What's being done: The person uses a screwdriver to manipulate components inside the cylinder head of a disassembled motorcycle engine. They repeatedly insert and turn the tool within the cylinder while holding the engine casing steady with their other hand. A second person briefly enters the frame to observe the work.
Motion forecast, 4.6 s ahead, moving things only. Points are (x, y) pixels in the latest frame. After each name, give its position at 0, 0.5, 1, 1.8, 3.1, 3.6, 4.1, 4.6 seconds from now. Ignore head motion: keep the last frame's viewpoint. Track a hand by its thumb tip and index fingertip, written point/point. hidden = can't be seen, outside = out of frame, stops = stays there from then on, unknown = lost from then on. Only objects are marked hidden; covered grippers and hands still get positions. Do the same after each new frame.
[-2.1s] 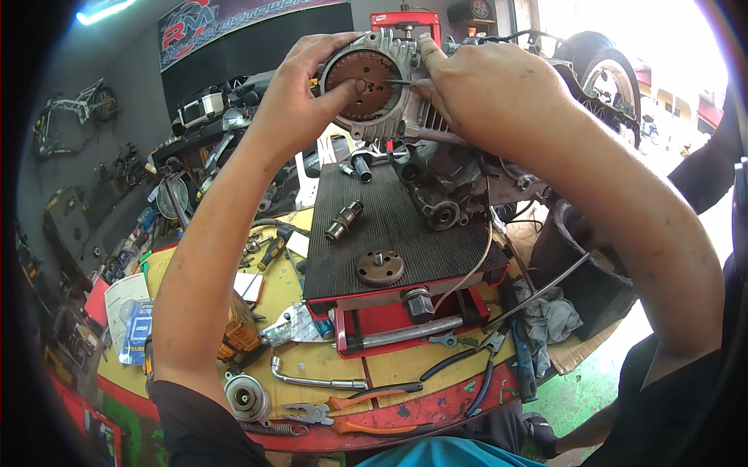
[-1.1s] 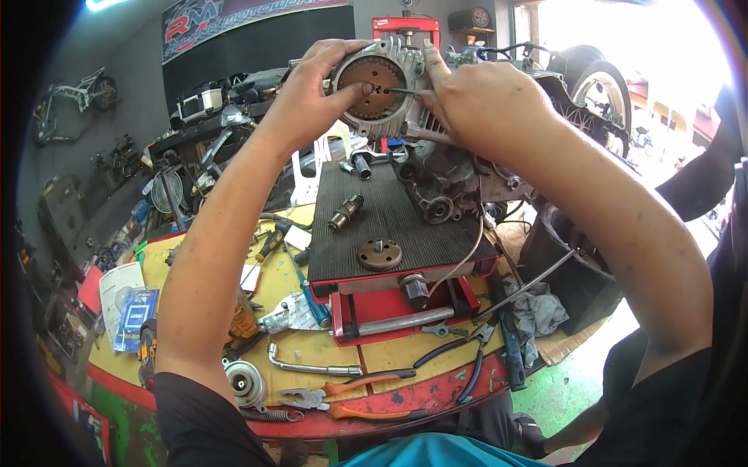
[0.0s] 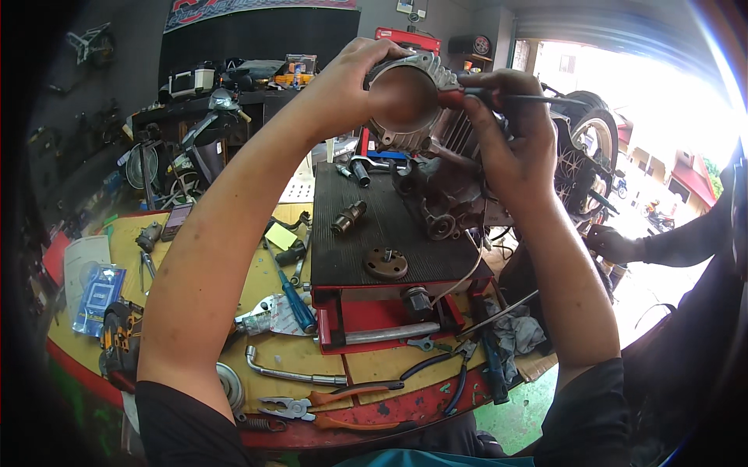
red-handled screwdriver: (497, 99) (432, 174) (392, 145) (471, 129) (458, 108) (462, 80) (466, 82) (425, 55)
left hand: (395, 96)/(400, 57) (395, 91)/(399, 53) (395, 92)/(399, 54) (388, 95)/(398, 55) (382, 96)/(391, 54) (382, 97)/(396, 57) (382, 96)/(396, 57) (381, 103)/(392, 58)
right hand: (462, 106)/(476, 80) (431, 143)/(408, 150) (399, 113)/(381, 128) (444, 123)/(454, 105) (435, 115)/(446, 92) (432, 103)/(441, 79) (455, 78)/(449, 73) (421, 96)/(437, 63)

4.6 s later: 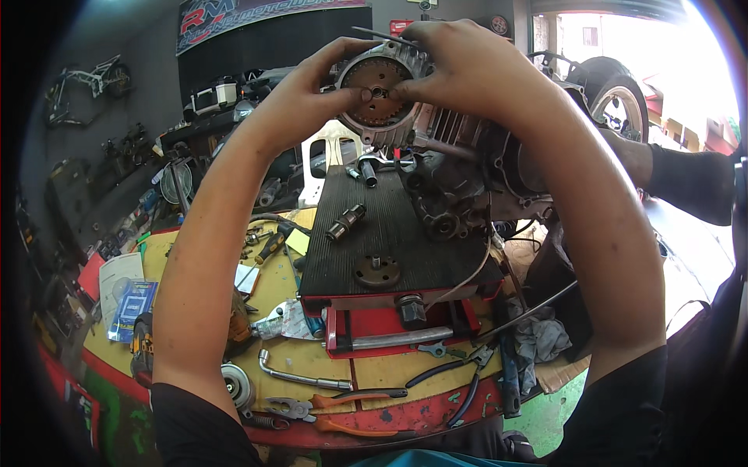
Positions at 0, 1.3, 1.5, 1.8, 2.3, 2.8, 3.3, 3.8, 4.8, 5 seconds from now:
red-handled screwdriver: (403, 41) (393, 42) (389, 42) (387, 42) (386, 44) (398, 46) (392, 43) (385, 41) (393, 41) (399, 46)
left hand: (365, 100)/(371, 51) (369, 100)/(370, 54) (371, 100)/(371, 51) (379, 104)/(372, 51) (379, 106)/(371, 52) (380, 106)/(369, 54) (386, 105)/(368, 54) (391, 100)/(367, 57) (376, 98)/(365, 55) (375, 97)/(364, 55)
right hand: (405, 86)/(421, 47) (401, 92)/(410, 58) (397, 94)/(408, 59) (393, 90)/(408, 58) (394, 85)/(410, 61) (406, 82)/(404, 46) (408, 96)/(405, 47) (397, 74)/(412, 56) (399, 85)/(411, 57) (403, 77)/(407, 41)

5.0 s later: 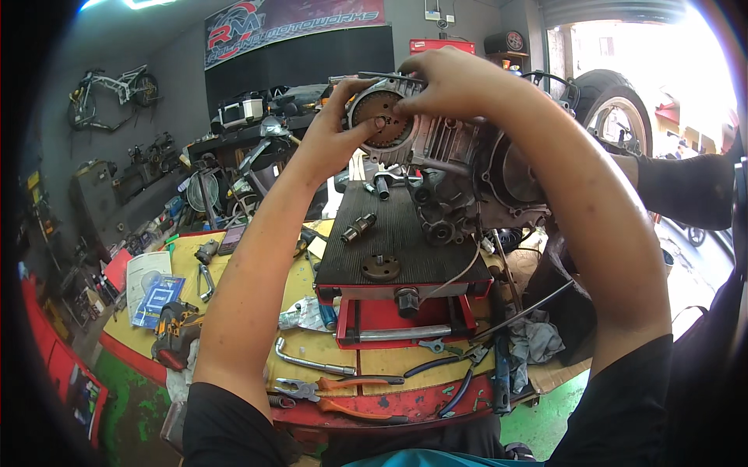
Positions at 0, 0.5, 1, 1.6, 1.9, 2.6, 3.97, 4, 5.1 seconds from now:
red-handled screwdriver: (403, 77) (470, 27) (489, 39) (503, 32) (496, 38) (487, 39) (479, 41) (479, 41) (487, 37)
left hand: (383, 122)/(374, 86) (382, 124)/(376, 87) (382, 125)/(376, 88) (380, 124)/(374, 87) (380, 124)/(374, 88) (378, 125)/(373, 88) (380, 125)/(374, 89) (380, 125)/(374, 89) (383, 122)/(387, 75)
right hand: (406, 105)/(411, 71) (492, 64)/(481, 40) (506, 31)/(509, 8) (502, 3)/outside (494, 1)/outside (480, 5)/outside outside outside outside

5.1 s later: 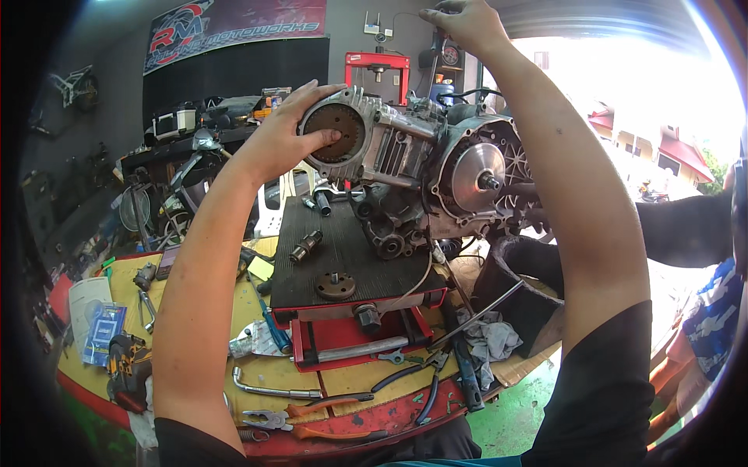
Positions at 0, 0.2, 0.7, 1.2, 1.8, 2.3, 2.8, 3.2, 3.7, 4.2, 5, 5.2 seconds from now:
right hand: (425, 14)/(439, 12) (424, 11)/(440, 11) (426, 13)/(437, 12) (425, 12)/(431, 12) (435, 14)/(441, 15) (435, 17)/(447, 24) (436, 7)/(446, 17) (446, 4)/(439, 12) (447, 5)/(434, 19) (446, 1)/(437, 18) stops

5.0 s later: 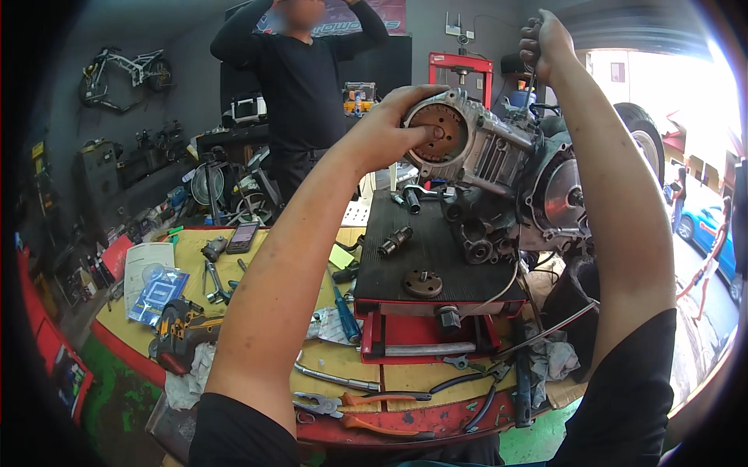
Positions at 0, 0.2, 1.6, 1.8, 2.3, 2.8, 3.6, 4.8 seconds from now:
red-handled screwdriver: (534, 72) (531, 71) (522, 72) (523, 72) (524, 73) (524, 76) (520, 77) (479, 122)
right hand: (531, 11)/(529, 20) (529, 7)/(530, 23) (521, 7)/(521, 17) (520, 7)/(522, 17) (525, 4)/(515, 21) (531, 7)/(519, 21) (528, 9)/(515, 19) (485, 126)/(482, 93)

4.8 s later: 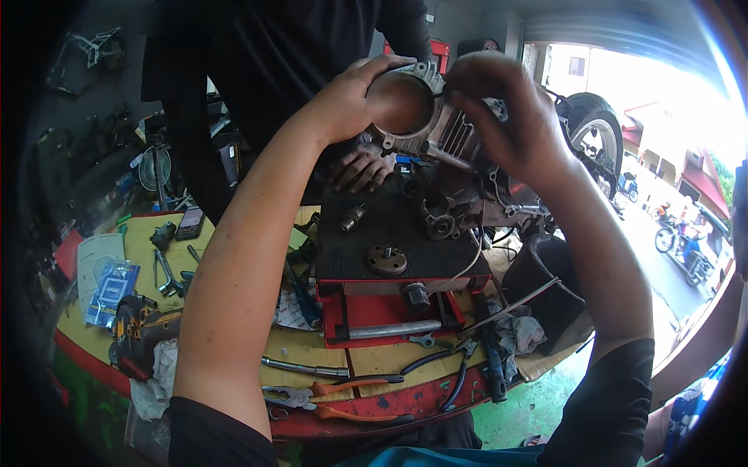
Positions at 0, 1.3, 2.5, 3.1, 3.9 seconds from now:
red-handled screwdriver: (456, 95) (391, 162) hidden hidden (528, 54)
right hand: (461, 100)/(463, 66) (406, 221)/(382, 210) (394, 224)/(394, 207) (384, 218)/(384, 203) (545, 24)/(555, 8)

